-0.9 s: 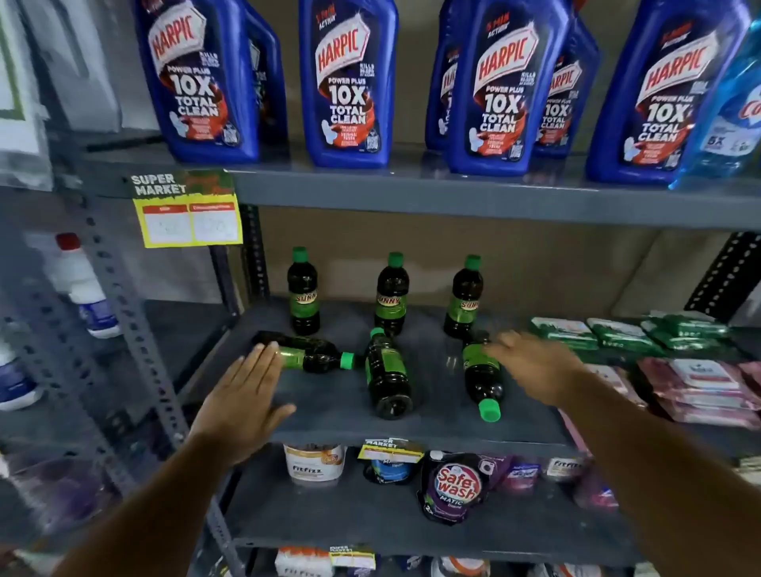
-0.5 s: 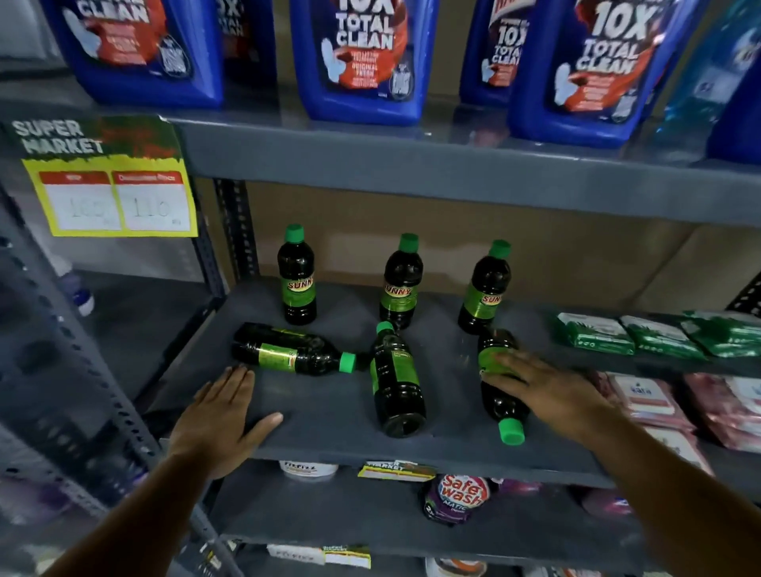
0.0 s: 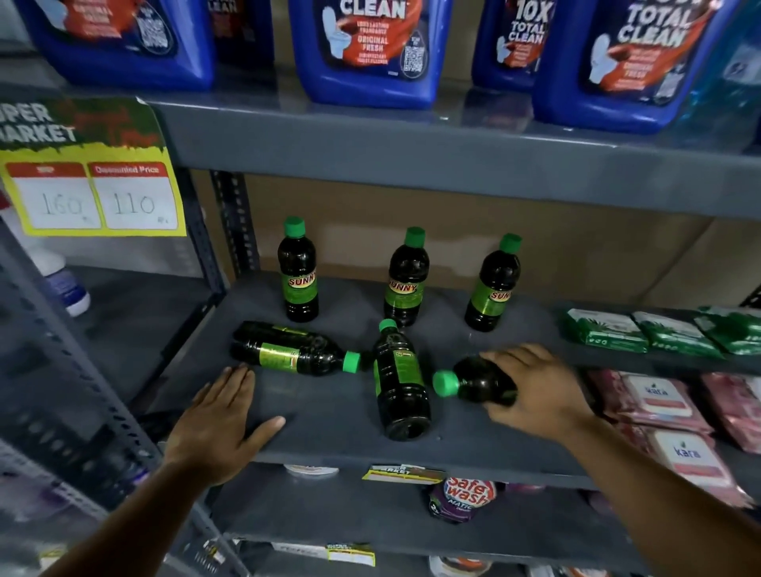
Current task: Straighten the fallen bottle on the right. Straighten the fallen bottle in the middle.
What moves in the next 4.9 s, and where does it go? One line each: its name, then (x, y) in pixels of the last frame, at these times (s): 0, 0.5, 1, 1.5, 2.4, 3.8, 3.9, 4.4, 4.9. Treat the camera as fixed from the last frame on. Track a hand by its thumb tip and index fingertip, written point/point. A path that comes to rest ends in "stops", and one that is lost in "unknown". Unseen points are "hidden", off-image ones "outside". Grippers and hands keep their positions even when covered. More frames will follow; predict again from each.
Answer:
dark Sunny bottle with green cap: (490, 382) (516, 346) stops
dark Sunny bottle with green cap: (400, 381) (400, 381) (400, 381) (400, 381) (398, 377) (420, 337) stops
left hand: (276, 417)/(244, 368) (277, 418)/(247, 368) (277, 418)/(246, 367) (276, 418)/(246, 369) (276, 417)/(245, 366) (277, 418)/(246, 367) (276, 418)/(245, 367) (274, 415)/(248, 366) (261, 409)/(236, 363)
right hand: (492, 405)/(486, 357) (506, 351)/(523, 334) (487, 367)/(531, 336) (487, 386)/(517, 355) (380, 388)/(403, 389) (392, 378)/(433, 339) (389, 380)/(432, 338) (392, 380)/(425, 340) (333, 387)/(338, 348)

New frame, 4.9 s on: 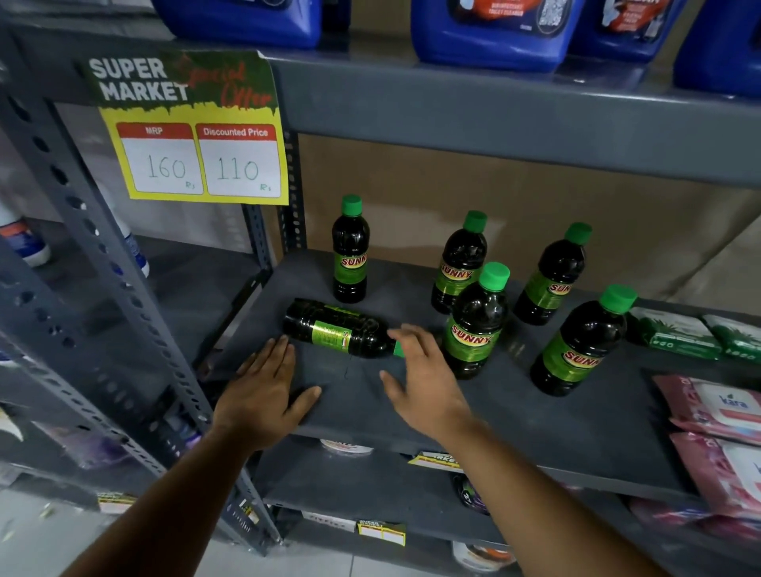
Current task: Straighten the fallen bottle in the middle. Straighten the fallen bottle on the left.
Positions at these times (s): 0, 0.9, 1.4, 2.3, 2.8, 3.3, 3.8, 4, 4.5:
dark Sunny bottle with green cap: (474, 325) (474, 325) (474, 325) (474, 325) (474, 325) (474, 325) (473, 325) (467, 343) (463, 361)
dark Sunny bottle with green cap: (340, 330) (338, 306) (343, 305) (338, 311) (329, 358) (322, 360) stops
left hand: (314, 387)/(287, 340) (310, 383)/(287, 338) (299, 378)/(289, 339) stops
right hand: (385, 371)/(391, 332) (336, 280)/(330, 234) (340, 354)/(355, 279) (328, 362)/(349, 331) (321, 409)/(348, 376) (378, 387)/(393, 362) (436, 357)/(479, 332) (428, 379)/(473, 351) (424, 403)/(477, 360)

